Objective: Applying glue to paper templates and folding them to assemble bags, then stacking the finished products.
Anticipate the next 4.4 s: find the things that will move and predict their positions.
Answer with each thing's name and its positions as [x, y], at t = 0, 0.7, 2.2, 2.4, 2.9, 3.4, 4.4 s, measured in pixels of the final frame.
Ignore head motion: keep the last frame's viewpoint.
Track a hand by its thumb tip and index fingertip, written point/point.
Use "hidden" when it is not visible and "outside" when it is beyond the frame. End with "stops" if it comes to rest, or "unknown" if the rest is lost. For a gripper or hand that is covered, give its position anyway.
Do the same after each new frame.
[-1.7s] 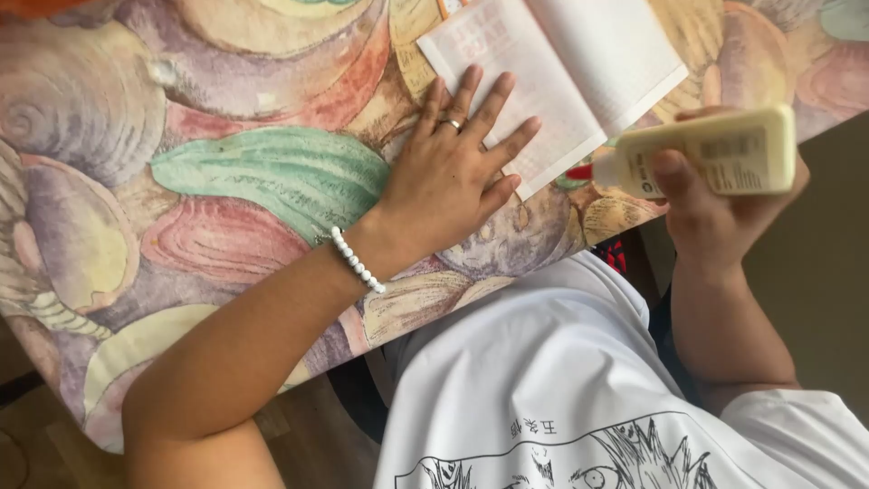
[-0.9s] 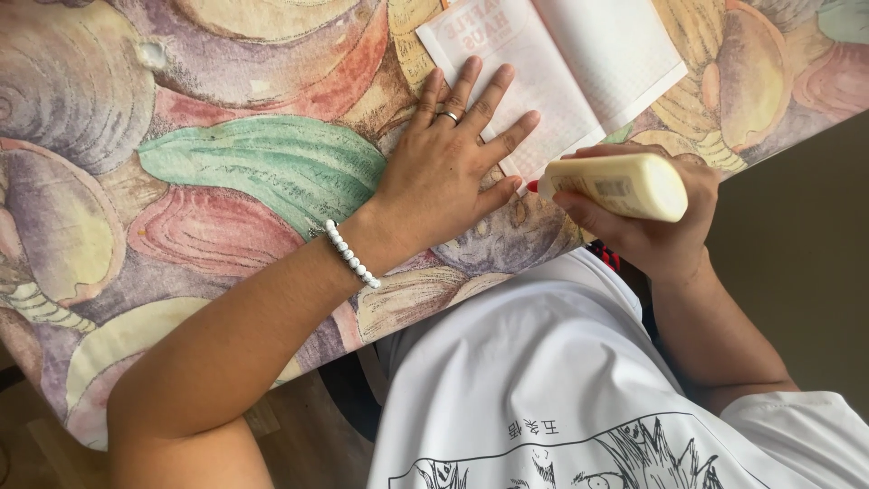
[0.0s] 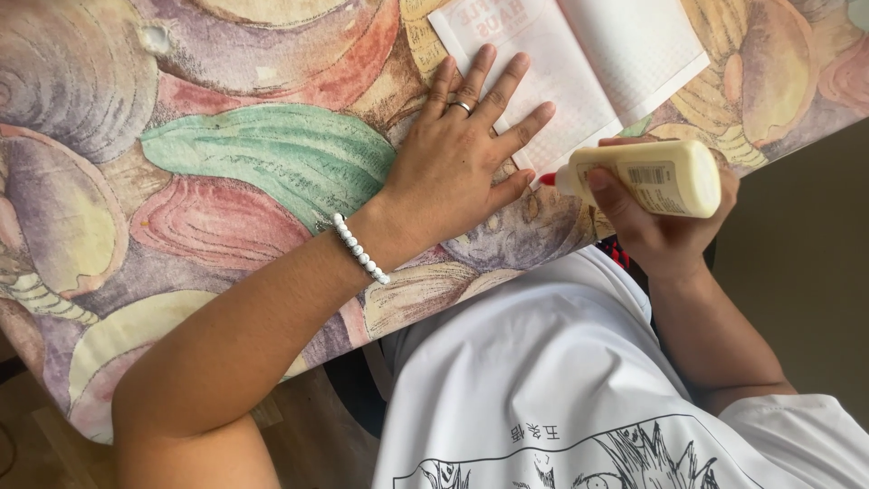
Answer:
glue bottle with red nozzle: [641, 178] [682, 151] [764, 115] [791, 112] outside [693, 177] [683, 165]
orange and white paper bag template: [573, 57] [576, 48] [588, 40] [589, 43] [579, 34] [586, 36] [577, 38]
left hand: [535, 174]/[553, 106] [537, 175]/[555, 106] [535, 178]/[557, 106] [537, 166]/[556, 108] [610, 131]/[605, 105] [571, 165]/[597, 115] [559, 167]/[591, 112]
right hand: [594, 177]/[631, 155] [640, 150]/[747, 150] [720, 96]/[728, 100] [739, 88]/[742, 98] [843, 77]/[813, 83] [632, 175]/[647, 158] [628, 156]/[649, 142]

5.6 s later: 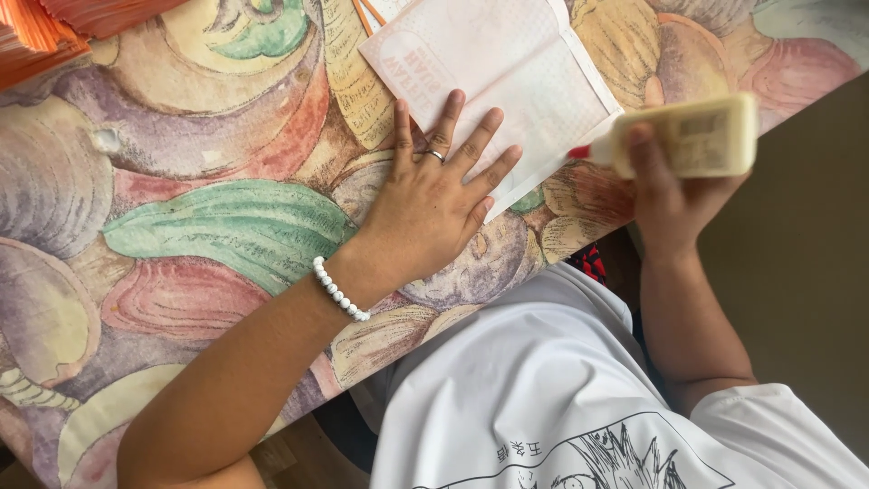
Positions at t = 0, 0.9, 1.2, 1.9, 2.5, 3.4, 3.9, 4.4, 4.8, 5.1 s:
glue bottle with red nozzle: [679, 139] [718, 125] [729, 117] [735, 21] stops
orange and white paper bag template: [496, 82] [497, 85] [496, 84] [493, 97] [532, 91] [539, 131] [530, 144] [510, 181] stops
left hand: [497, 207]/[522, 147] [496, 206]/[521, 149] [496, 205]/[521, 148] [470, 211]/[497, 191] [459, 204]/[445, 195] [442, 137]/[466, 133] [460, 192]/[432, 83] [451, 150]/[457, 128] [450, 156]/[451, 137] [458, 163]/[460, 148]
right hand: [639, 121]/[661, 122] [673, 104]/[691, 119] [685, 94]/[704, 108] [558, 84]/outside [583, 95]/[593, 37] [722, 162]/outside [541, 110]/outside [537, 138]/[642, 12] [525, 145]/[573, 40] [501, 135]/[522, 128]

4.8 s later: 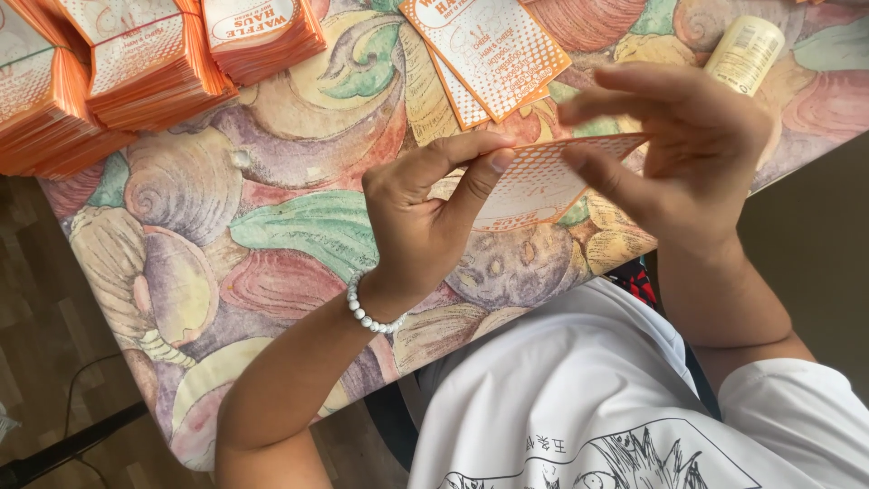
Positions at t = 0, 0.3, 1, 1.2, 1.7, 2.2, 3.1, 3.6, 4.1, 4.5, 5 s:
orange and white paper bag template: [546, 179] [547, 180] [548, 168] [557, 138] [569, 146] [569, 149] [568, 151] [571, 152] [578, 157] [573, 173] [567, 180]
left hand: [503, 156]/[504, 142] [508, 161]/[510, 151] [510, 147]/[490, 179] [485, 124]/[445, 171] [484, 120]/[484, 116] [485, 125]/[484, 124] [485, 132]/[483, 129] [482, 135]/[481, 132] [480, 138]/[487, 150] [535, 245]/[528, 182] [497, 244]/[507, 191]
right hand: [562, 151]/[600, 72] [543, 142]/[560, 137] [598, 193]/[624, 58] [632, 138]/[708, 44] [648, 122]/[727, 34] [654, 111]/[722, 41] [657, 105]/[722, 38] [650, 112]/[710, 56] [649, 97]/[683, 63] [582, 128]/[584, 112] [623, 122]/[600, 122]

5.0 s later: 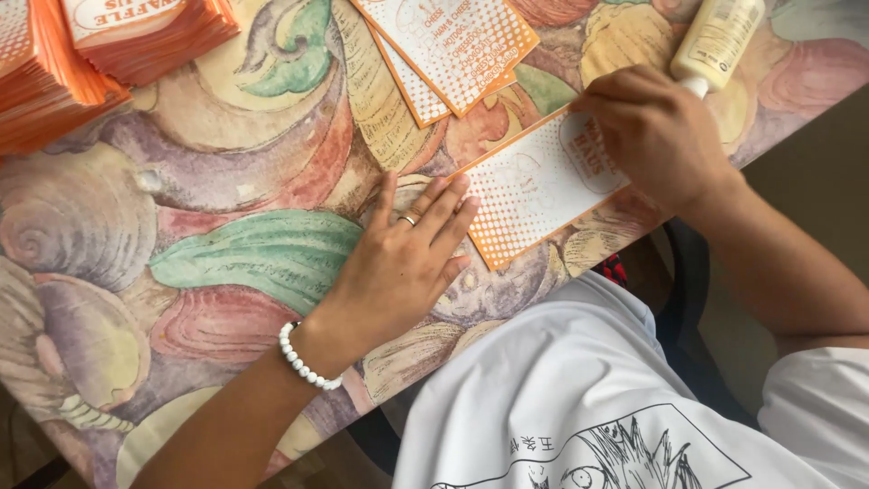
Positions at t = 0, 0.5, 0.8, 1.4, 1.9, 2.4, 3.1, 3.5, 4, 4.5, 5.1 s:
glue bottle with red nozzle: [716, 41] [716, 41] [716, 41] [716, 41] [716, 41] [716, 41] [716, 41] [716, 41] [716, 41] [743, 73] [550, 196]
orange and white paper bag template: [543, 183] [539, 188] [560, 189] outside outside outside outside outside hidden hidden hidden
orange and white paper bag template: [448, 35] [448, 35] [448, 35] [448, 35] [448, 35] [434, 30] [461, 45] [461, 136] [486, 135] [486, 146] [468, 160]
left hand: [470, 259]/[477, 198] [473, 253]/[483, 200] [504, 276]/[515, 210] [521, 312]/[535, 286] [465, 184]/[444, 123] [463, 186]/[448, 121] [462, 182]/[452, 120] [425, 183]/[438, 184] [453, 223]/[464, 184] [463, 226]/[487, 174] [473, 232]/[489, 174]
right hand: [598, 108]/[573, 109] [566, 129]/[546, 130] [671, 189]/[676, 146] outside/[810, 18] [509, 29]/outside [509, 51]/[528, 40] [533, 20]/[547, 30] [485, 240]/[470, 150] [720, 24]/outside [719, 70]/[717, 62] [500, 225]/[537, 173]

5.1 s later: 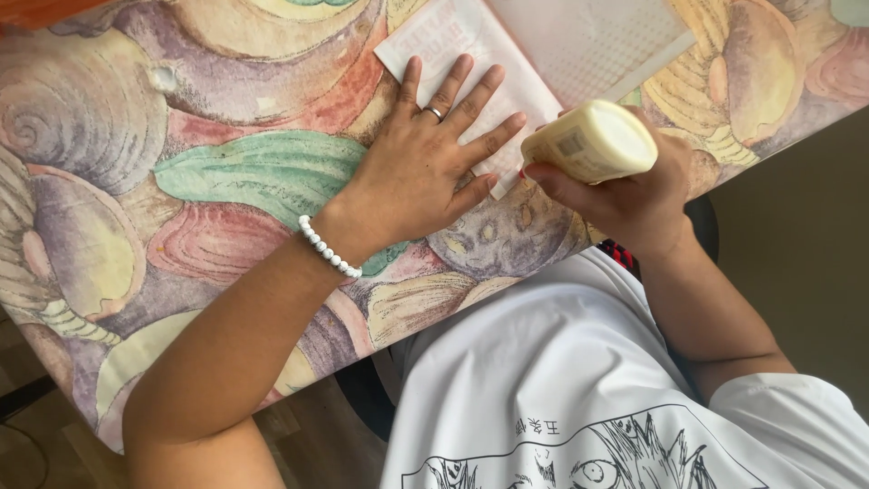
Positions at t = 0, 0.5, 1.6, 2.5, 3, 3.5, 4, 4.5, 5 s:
glue bottle with red nozzle: [591, 143] [616, 153] [674, 105] [617, 146] [670, 115] [691, 93] [821, 68] [772, 143] [706, 152]
orange and white paper bag template: [532, 61] [531, 63] [530, 78] [532, 79] [533, 81] [529, 77] [517, 77] [580, 69] [578, 83]
left hand: [502, 176]/[527, 116] [500, 177]/[526, 115] [501, 179]/[528, 116] [502, 176]/[528, 111] [502, 176]/[527, 111] [503, 177]/[526, 111] [517, 165]/[542, 130] [569, 158]/[584, 116] [550, 181]/[572, 129]
right hand: [531, 172]/[579, 119] [562, 159]/[591, 154] [626, 98]/[671, 106] [584, 146]/[617, 132] [635, 108]/[682, 85] [656, 83]/[689, 86] [851, 52]/[791, 62] [708, 139]/[772, 114] [643, 147]/[681, 135]

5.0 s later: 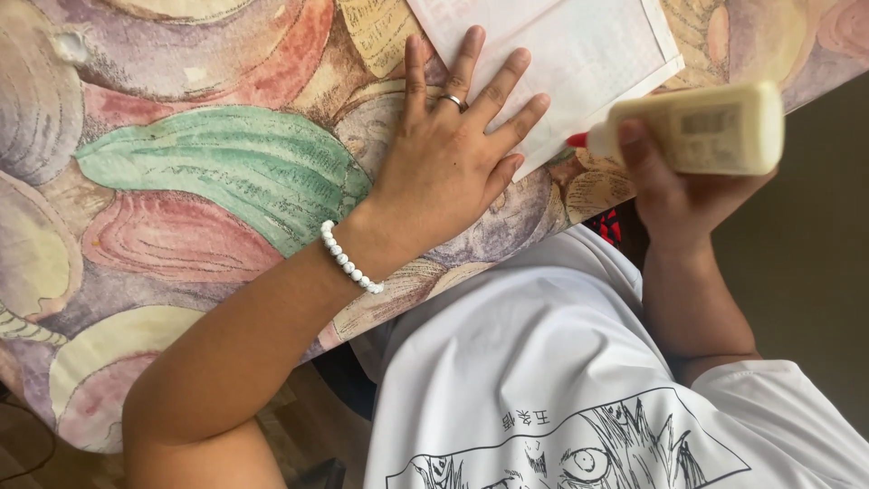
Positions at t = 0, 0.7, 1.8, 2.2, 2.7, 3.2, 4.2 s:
glue bottle with red nozzle: [693, 130] [694, 121] [738, 97] [784, 66] [838, 42] [840, 5] outside
orange and white paper bag template: [550, 48] [548, 53] [553, 52] [548, 35] [542, 26] [542, 25] [552, 69]
left hand: [524, 159]/[549, 100] [523, 160]/[547, 99] [518, 158]/[546, 100] [522, 156]/[549, 101] [521, 156]/[548, 100] [511, 158]/[541, 110] [460, 116]/[474, 117]
right hand: [626, 121]/[669, 106] [642, 112]/[721, 104] [686, 78]/[753, 74] [734, 45]/[787, 57] [784, 28]/[847, 54] outside [604, 34]/outside

